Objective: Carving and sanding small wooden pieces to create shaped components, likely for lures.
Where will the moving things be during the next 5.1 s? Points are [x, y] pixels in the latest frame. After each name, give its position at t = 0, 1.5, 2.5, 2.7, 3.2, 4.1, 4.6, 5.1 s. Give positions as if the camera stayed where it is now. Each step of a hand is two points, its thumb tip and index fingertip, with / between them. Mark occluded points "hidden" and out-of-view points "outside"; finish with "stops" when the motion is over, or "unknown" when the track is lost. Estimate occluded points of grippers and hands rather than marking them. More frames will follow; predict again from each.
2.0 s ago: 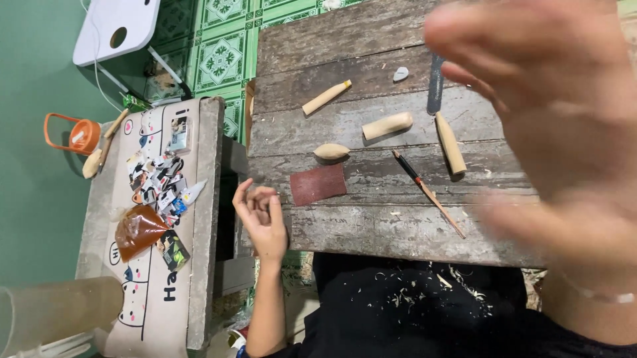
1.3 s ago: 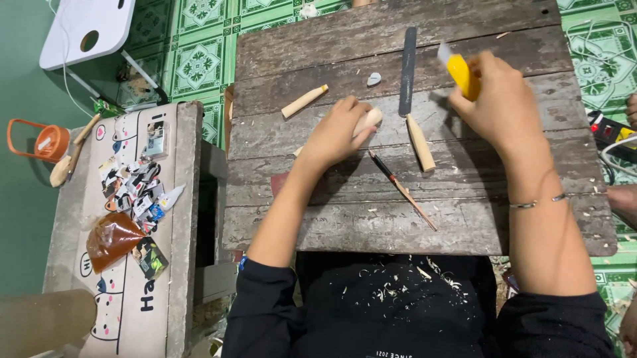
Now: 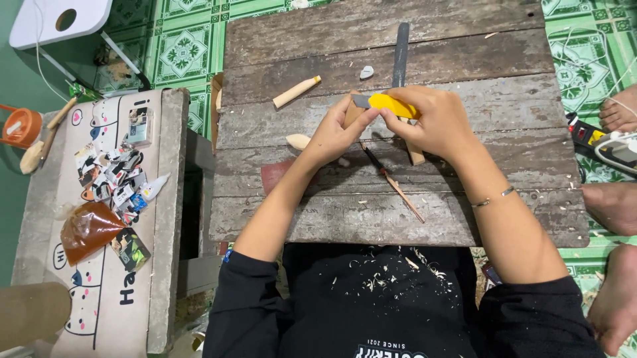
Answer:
yellow utility knife: [390, 104] [385, 111] [384, 116] [385, 115] [384, 116] [388, 119] stops
thick, slightly curved wooden blank: [353, 114] [342, 128] [336, 132] [339, 131] [345, 130] [350, 128] [347, 136] [344, 138]
left hand: [376, 113]/[369, 115] [390, 129]/[363, 131] [389, 132]/[364, 133] [392, 131]/[366, 133] [393, 130]/[364, 135] stops
right hand: [386, 113]/[389, 101] [394, 92]/[408, 123] [390, 97]/[408, 123] [393, 96]/[409, 123] [391, 96]/[408, 123] [393, 98]/[409, 123] stops

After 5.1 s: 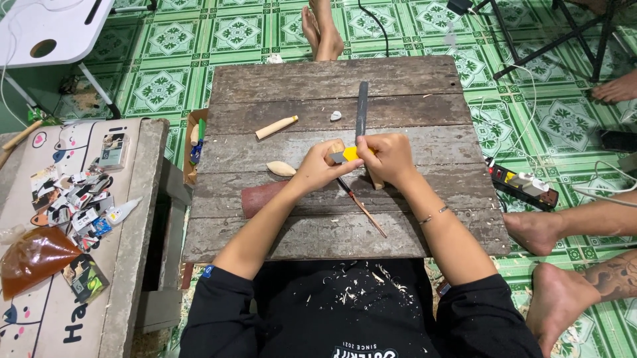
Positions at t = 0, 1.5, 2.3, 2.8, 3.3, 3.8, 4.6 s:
yellow utility knife: [353, 153] [391, 118] [384, 119] [378, 123] [366, 136] [368, 134] [361, 146]
thick, slightly curved wooden blank: [334, 152] [280, 344] [335, 232] [335, 141] [341, 146] [336, 148] [343, 147]
left hand: [361, 163]/[337, 166] [270, 330]/[293, 340] [334, 224]/[341, 230] [349, 135]/[342, 131] [357, 146]/[349, 145] [346, 155]/[342, 135] [351, 157]/[354, 141]
right hand: [359, 138]/[371, 159] [401, 108]/[396, 135] [397, 106]/[394, 136] [389, 110]/[388, 139] [374, 122]/[383, 146] [376, 122]/[382, 142] [368, 133]/[377, 151]

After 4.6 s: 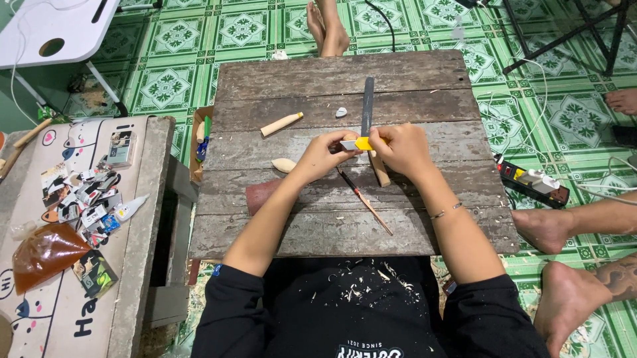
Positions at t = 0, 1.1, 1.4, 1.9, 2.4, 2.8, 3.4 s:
yellow utility knife: [365, 143] [376, 131] [369, 137] [368, 134] [391, 116] [379, 128] [376, 134]
left hand: [355, 155]/[358, 139] [353, 145]/[351, 123] [351, 145]/[353, 121] [355, 146]/[353, 122] [358, 145]/[354, 121] [358, 144]/[355, 120] [361, 155]/[360, 139]
right hand: [372, 131]/[381, 148] [388, 118]/[398, 145] [379, 123]/[389, 142] [380, 121]/[389, 139] [406, 106]/[405, 131] [394, 115]/[399, 141] [388, 122]/[388, 136]

